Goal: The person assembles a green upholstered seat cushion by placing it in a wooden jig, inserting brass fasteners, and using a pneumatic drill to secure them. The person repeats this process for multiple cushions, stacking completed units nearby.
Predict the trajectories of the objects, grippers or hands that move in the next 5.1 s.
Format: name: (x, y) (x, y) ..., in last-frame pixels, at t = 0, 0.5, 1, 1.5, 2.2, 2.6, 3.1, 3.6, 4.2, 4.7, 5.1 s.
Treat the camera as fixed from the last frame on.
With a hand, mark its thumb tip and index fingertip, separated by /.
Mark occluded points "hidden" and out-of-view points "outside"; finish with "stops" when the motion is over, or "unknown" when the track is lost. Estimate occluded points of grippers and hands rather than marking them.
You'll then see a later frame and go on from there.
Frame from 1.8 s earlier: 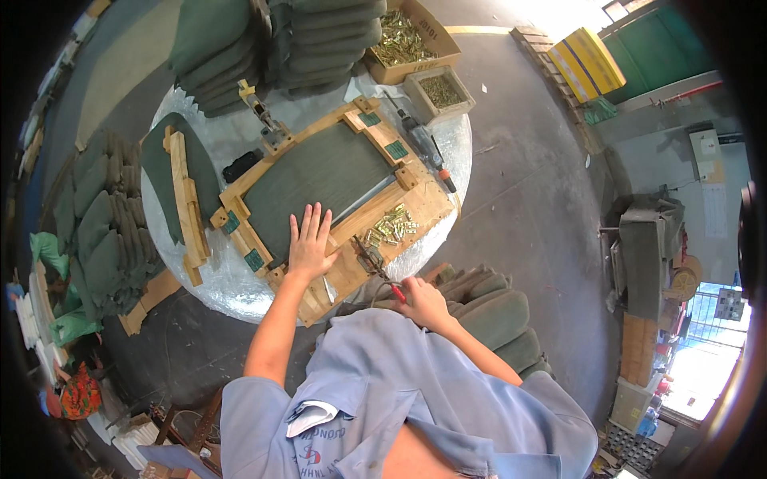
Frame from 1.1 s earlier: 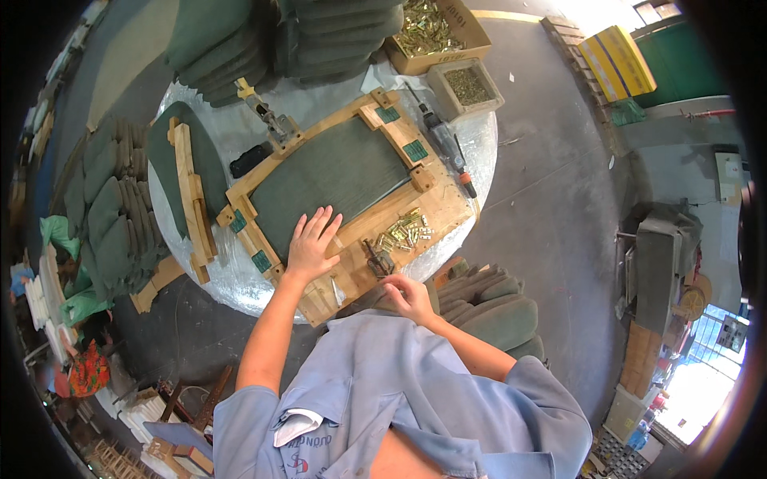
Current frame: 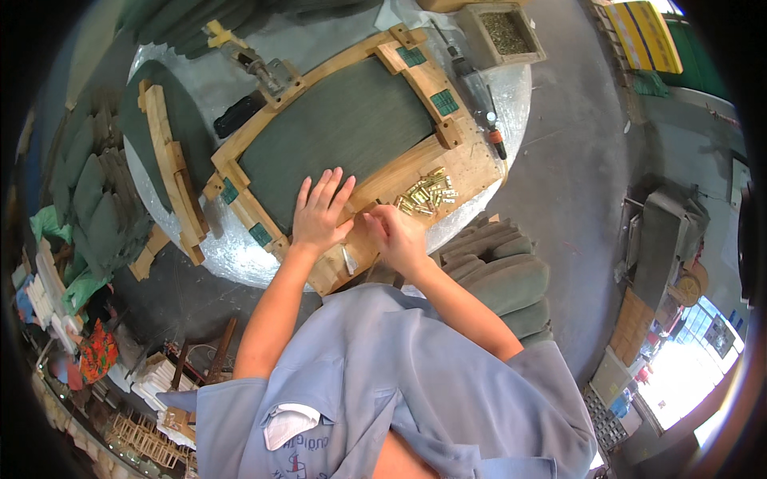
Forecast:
long wooden clamping bar: (169, 168) (169, 168) (169, 168) (169, 168) (169, 168) (169, 168) (169, 168) (169, 168) (187, 205) (301, 177) (307, 124)
red-handled toggle clamp: (379, 224) (382, 223) (379, 221) (367, 208) (393, 227) stops
yellow-handled toggle clamp: (253, 63) (253, 63) (253, 63) (253, 63) (253, 63) (253, 63) (253, 63) (253, 63) (248, 59) (248, 64) (241, 74)
left hand: (348, 218)/(352, 177) (344, 207)/(347, 168) (344, 204)/(346, 165) (346, 213)/(351, 174) (284, 165)/(254, 145) (276, 145)/(254, 131) (271, 135)/(262, 127) (208, 161)/(178, 167) (200, 250)/(197, 233) (288, 216)/(290, 181) (319, 106)/(295, 98)
right hand: (367, 214)/(373, 208) (371, 207)/(379, 204) (368, 203)/(377, 201) (356, 199)/(362, 192) (420, 58)/(430, 62) (418, 49)/(436, 42) (356, 55)/(363, 51) outside (203, 26)/(218, 20) (203, 24)/(217, 19) (194, 23)/(212, 19)

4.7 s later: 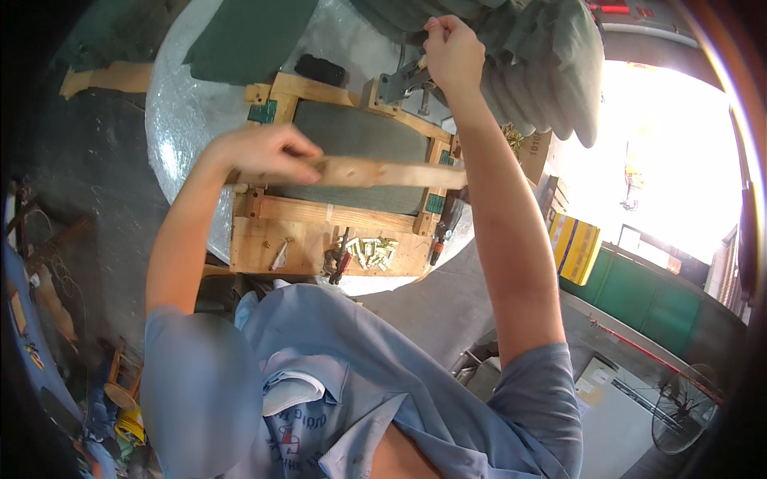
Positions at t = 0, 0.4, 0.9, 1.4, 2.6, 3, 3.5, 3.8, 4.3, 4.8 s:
long wooden clamping bar: (348, 172) (369, 141) (370, 147) (357, 137) (373, 130) (366, 130) (357, 138) (357, 136) (368, 127) (368, 127)
yellow-handled toggle clamp: (411, 75) (411, 79) (410, 84) (410, 83) (415, 86) (412, 83) (415, 90) (405, 94) (393, 84) (393, 84)
left hand: (312, 187)/(319, 162) (393, 142)/(379, 117) (372, 154)/(377, 143) (360, 150)/(364, 134) (364, 142)/(366, 132) (363, 144)/(367, 131) (367, 146)/(368, 139) (363, 147)/(363, 132) (356, 235)/(353, 218) (388, 238)/(383, 229)
right hand: (431, 22)/(431, 27) (440, 19)/(438, 28) (442, 20)/(441, 28) (436, 21)/(436, 28) (423, 10)/(430, 14) (420, 15)/(418, 21) (411, 32)/(404, 39) (394, 33)/(398, 43) (432, 158)/(432, 152) (382, 238)/(382, 231)

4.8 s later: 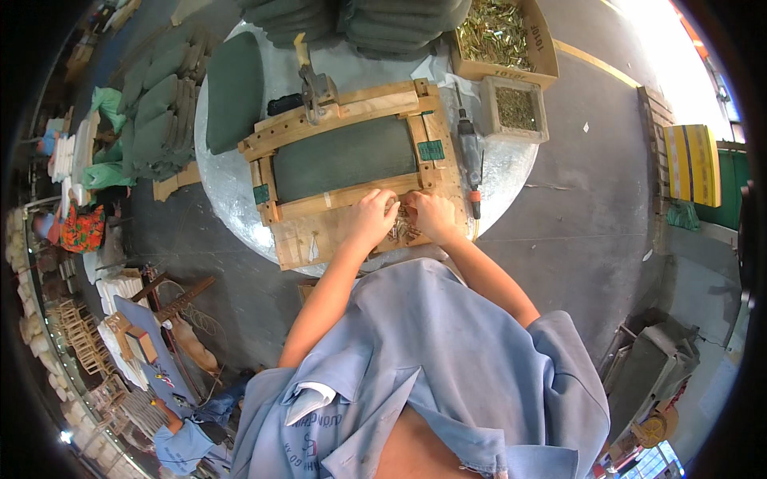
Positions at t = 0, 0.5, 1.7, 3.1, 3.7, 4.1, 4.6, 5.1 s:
gray pneumatic drill with orange collar: (470, 156) (470, 156) (470, 156) (470, 156) (468, 151) (480, 176) (474, 193) (553, 189)
small brass bracket: hidden hidden (302, 164) (271, 163) stops
left hand: (397, 204)/(392, 197) (394, 193)/(406, 201) (302, 163)/(300, 167) (273, 166)/(266, 170) (310, 184)/(305, 188) (415, 178)/(414, 182) (441, 162)/(452, 175) (424, 159)/(434, 172)
right hand: (412, 209)/(411, 202) (409, 207)/(415, 198) (408, 132)/(408, 127) (410, 132)/(411, 128) (461, 171)/(486, 151) (479, 198)/(483, 170) (444, 242)/(463, 219) (536, 166)/(559, 160)

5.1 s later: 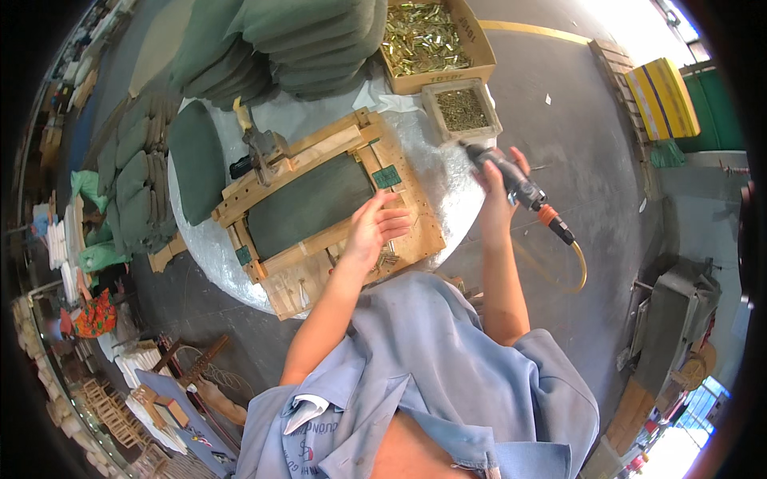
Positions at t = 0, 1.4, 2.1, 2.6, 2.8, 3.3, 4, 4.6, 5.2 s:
gray pneumatic drill with orange collar: (513, 182) (499, 202) (512, 152) (487, 199) (478, 211) (472, 218) (469, 222) (470, 214) (472, 201)
left hand: (377, 190)/(393, 198) (297, 200)/(326, 194) (320, 224)/(330, 219) (354, 153)/(371, 170) (334, 174)/(347, 184) (337, 195)/(357, 193) (338, 203)/(339, 200) (340, 209)/(342, 204) (352, 224)/(355, 221)
right hand: (489, 165)/(513, 150) (470, 197)/(495, 162) (480, 135)/(508, 120) (467, 205)/(482, 158) (455, 219)/(469, 172) (444, 226)/(462, 176) (437, 233)/(455, 183) (440, 222)/(455, 175) (448, 208)/(453, 170)

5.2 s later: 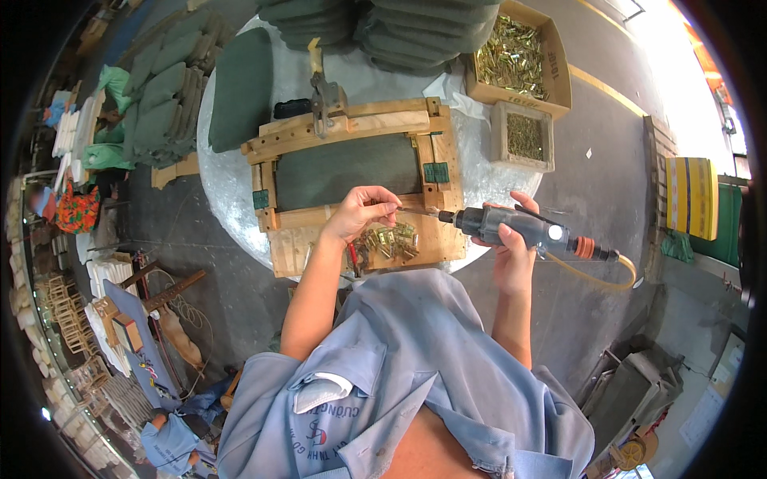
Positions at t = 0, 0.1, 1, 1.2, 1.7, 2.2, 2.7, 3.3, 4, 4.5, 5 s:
gray pneumatic drill with orange collar: (521, 229) (522, 225) (495, 153) (484, 150) (429, 113) (515, 229) (510, 262) (521, 263) (518, 257) (520, 218) (512, 195)
left hand: (394, 206)/(397, 204) (395, 211)/(399, 209) (404, 172)/(416, 148) (407, 172)/(416, 149) (406, 164)/(411, 148) (365, 180)/(389, 172) (379, 183)/(401, 176) (386, 195)/(393, 192) (393, 188)/(395, 186) (385, 180)/(391, 178) (391, 163)/(397, 168)
right hand: (502, 227)/(513, 193) (504, 224)/(514, 192) (453, 145)/(482, 128) (445, 143)/(474, 126) (407, 129)/(422, 104) (480, 225)/(512, 192) (469, 256)/(505, 222) (480, 255)/(519, 226) (477, 245)/(515, 219) (481, 209)/(517, 184) (479, 192)/(508, 165)

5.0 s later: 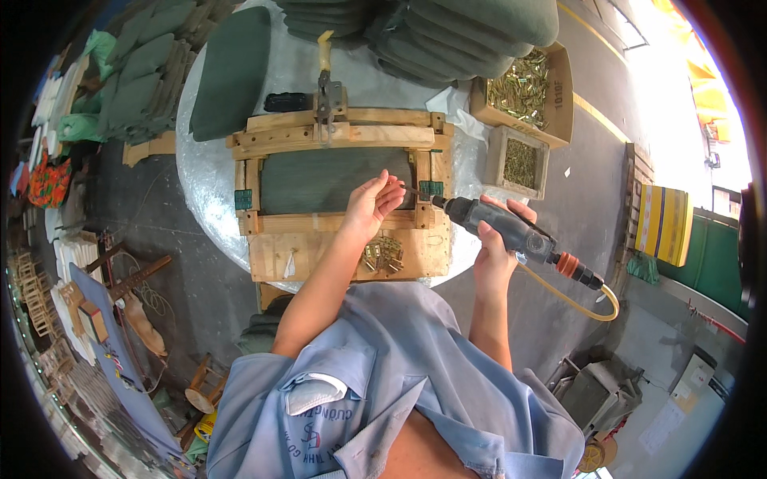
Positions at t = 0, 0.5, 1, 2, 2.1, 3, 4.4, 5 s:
gray pneumatic drill with orange collar: (513, 232) (513, 230) (508, 205) (443, 145) (463, 146) (364, 314) (309, 238) (287, 173)
left hand: (387, 175)/(392, 181) (395, 180)/(402, 176) (389, 174)/(395, 174) (394, 174)/(400, 177) (382, 171)/(392, 174) (274, 193)/(307, 192) (271, 191)/(283, 192) (279, 189)/(282, 170)
right hand: (481, 225)/(512, 202) (485, 222)/(511, 199) (474, 193)/(504, 177) (418, 149)/(432, 129) (431, 155)/(445, 135) (333, 306)/(374, 274) (277, 227)/(308, 199) (260, 175)/(280, 145)

